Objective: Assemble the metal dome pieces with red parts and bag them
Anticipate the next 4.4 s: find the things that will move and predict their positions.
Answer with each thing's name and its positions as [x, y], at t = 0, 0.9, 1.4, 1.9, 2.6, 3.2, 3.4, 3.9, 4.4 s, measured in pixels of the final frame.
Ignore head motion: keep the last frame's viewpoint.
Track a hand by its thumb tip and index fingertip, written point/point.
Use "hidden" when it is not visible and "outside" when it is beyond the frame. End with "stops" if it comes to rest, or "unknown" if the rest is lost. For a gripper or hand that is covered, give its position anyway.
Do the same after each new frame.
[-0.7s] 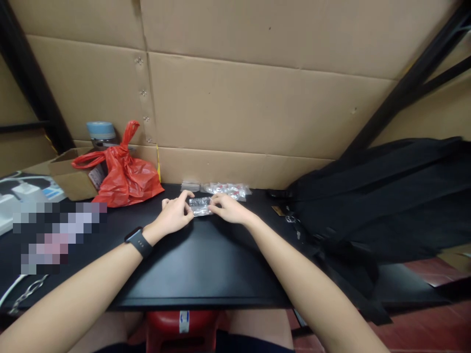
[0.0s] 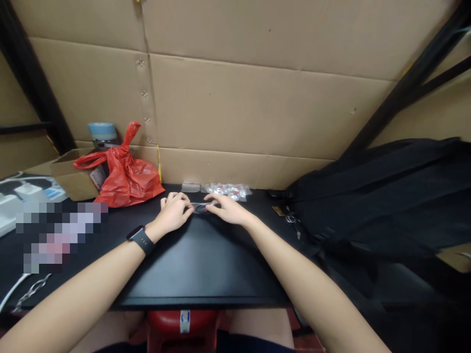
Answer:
clear plastic bag of metal domes: [200, 207] [233, 185] [229, 191] hidden hidden hidden hidden hidden hidden
shiny metal dome: hidden [230, 205] [230, 205] [235, 200] [202, 197] [198, 198] [196, 198] [196, 199] [199, 213]
left hand: [193, 209]/[192, 212] [179, 197]/[180, 199] [178, 203]/[180, 204] [180, 212]/[179, 213] [193, 199]/[190, 195] [196, 202]/[193, 194] [195, 201]/[190, 191] [194, 201]/[189, 192] [196, 211]/[200, 207]
right hand: [207, 209]/[203, 202] [237, 186]/[238, 177] [225, 196]/[226, 189] [231, 209]/[229, 200] [201, 205]/[204, 192] [197, 209]/[200, 194] [196, 211]/[199, 194] [198, 199]/[198, 206] [202, 208]/[203, 213]

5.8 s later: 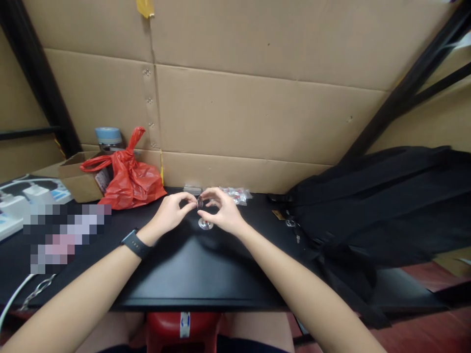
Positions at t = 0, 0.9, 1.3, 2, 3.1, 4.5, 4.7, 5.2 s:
shiny metal dome: [205, 224] [205, 224] [205, 224] [202, 216] [218, 202] [208, 221] [206, 216] hidden
shiny metal dome: [201, 204] [198, 203] [198, 209] hidden [218, 200] [211, 216] [208, 212] hidden
small clear plastic bag: hidden hidden hidden hidden [194, 195] [199, 212] [199, 213] [203, 213]
left hand: [197, 204]/[197, 206] [197, 203]/[190, 197] [197, 200]/[199, 199] [193, 207]/[193, 209] [192, 207]/[192, 202] [203, 246]/[213, 234] [203, 244]/[213, 233] [202, 240]/[210, 233]
right hand: [200, 213]/[203, 197] [200, 203]/[199, 203] [203, 202]/[203, 208] [207, 216]/[207, 218] [209, 206]/[207, 199] [214, 228]/[208, 218] [209, 222]/[204, 211] [208, 211]/[207, 206]

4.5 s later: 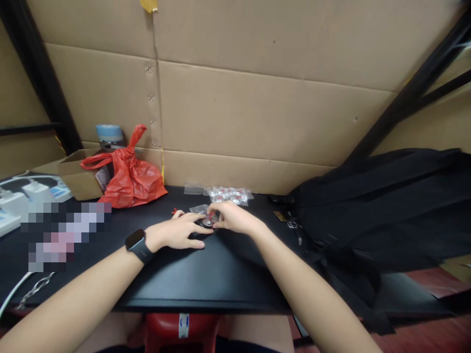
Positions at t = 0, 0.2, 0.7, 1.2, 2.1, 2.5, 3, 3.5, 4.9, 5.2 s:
small clear plastic bag: [199, 212] [200, 213] [203, 213] [203, 216] [204, 211] [201, 208] [204, 204] [236, 194] [227, 196] hidden
left hand: [203, 247]/[214, 234] [203, 244]/[213, 233] [202, 240]/[210, 233] [193, 226]/[205, 211] [198, 213]/[199, 210] [194, 209]/[193, 213] [194, 208]/[193, 213] [185, 206]/[186, 206] [185, 208]/[187, 208] [178, 204]/[181, 203]
right hand: [215, 228]/[208, 219] [210, 222]/[205, 211] [208, 211]/[208, 206] [215, 217]/[210, 218] [209, 217]/[205, 210] [208, 211]/[205, 203] [213, 207]/[209, 198] [244, 196]/[242, 187] [224, 200]/[231, 195] [229, 202]/[233, 201]

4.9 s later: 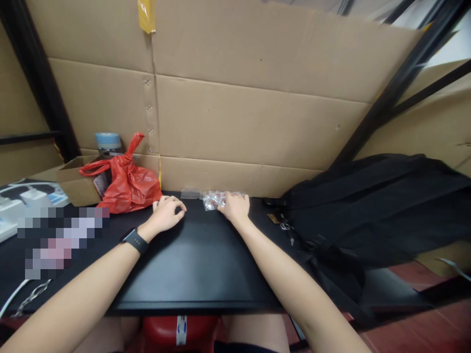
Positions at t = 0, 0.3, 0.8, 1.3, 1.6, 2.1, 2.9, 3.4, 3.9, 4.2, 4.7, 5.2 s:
shiny metal dome: [230, 215] [230, 215] [228, 210] [225, 211] [222, 211] [200, 208] [201, 206] [200, 206] [200, 208] [198, 206] [195, 210] [199, 209]
small red part: hidden hidden [171, 212] [181, 209] [189, 208] [198, 208] [199, 207] [199, 208] [198, 211] [196, 210] hidden hidden
left hand: [182, 212]/[184, 212] [175, 208]/[178, 208] [173, 215]/[172, 216] [179, 210]/[179, 209] [189, 209]/[187, 208] [195, 206]/[196, 206] [198, 210]/[197, 211] stops
right hand: [220, 204]/[227, 199] [225, 206]/[228, 205] [227, 221]/[224, 213] [225, 225]/[221, 213] [221, 223]/[216, 212] [202, 215]/[205, 200] [202, 214]/[205, 200] [201, 214]/[205, 200] [202, 214]/[206, 200] [200, 215]/[205, 202] [195, 219]/[197, 210] [198, 215]/[199, 212]

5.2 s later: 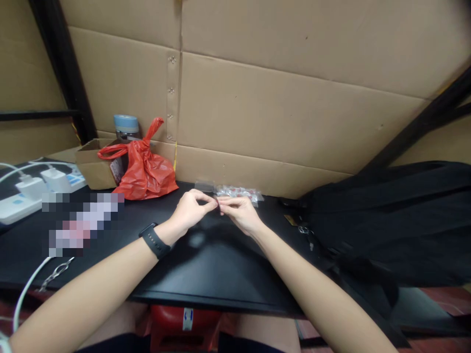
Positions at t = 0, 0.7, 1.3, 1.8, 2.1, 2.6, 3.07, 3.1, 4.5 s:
left hand: [218, 203]/[217, 206] [214, 203]/[214, 204] [215, 202]/[214, 204] [214, 202]/[214, 205] [215, 203]/[215, 206] [218, 208]/[217, 210] [218, 206]/[216, 209] [218, 206]/[217, 209] [214, 196]/[216, 194]
right hand: [218, 209]/[218, 205] [214, 211]/[215, 209] [214, 216]/[221, 201] [213, 217]/[221, 201] [212, 217]/[218, 200] [213, 223]/[219, 207] [214, 223]/[218, 208] [214, 222]/[218, 208] [222, 200]/[220, 204]

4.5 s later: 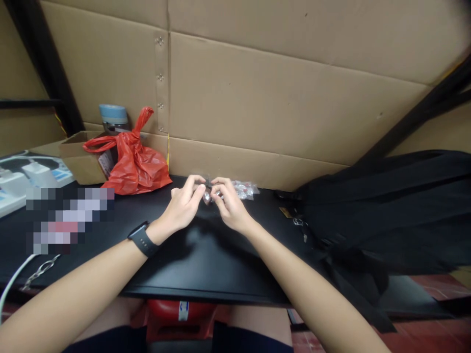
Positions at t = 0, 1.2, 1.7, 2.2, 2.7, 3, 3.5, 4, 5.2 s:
shiny metal dome: [208, 195] [206, 216] stops
shiny metal dome: hidden [235, 208] [228, 212] [227, 213] [223, 207] [212, 197] [209, 196] [211, 193] [203, 201]
small red part: hidden hidden [187, 202] [197, 202] [202, 199] [205, 197] [206, 195] [208, 194] [207, 201]
left hand: [205, 189]/[208, 187] [191, 199]/[193, 200] [187, 201]/[185, 204] [198, 202]/[197, 201] [203, 197]/[200, 200] [206, 197]/[205, 199] [207, 195]/[207, 197] [208, 193]/[208, 194] [207, 205]/[205, 205]
right hand: [214, 193]/[212, 198] [237, 220]/[232, 206] [229, 224]/[226, 211] [230, 224]/[221, 209] [226, 218]/[218, 206] [211, 208]/[209, 190] [209, 207]/[205, 188] [208, 200]/[212, 189] [209, 198]/[207, 203]

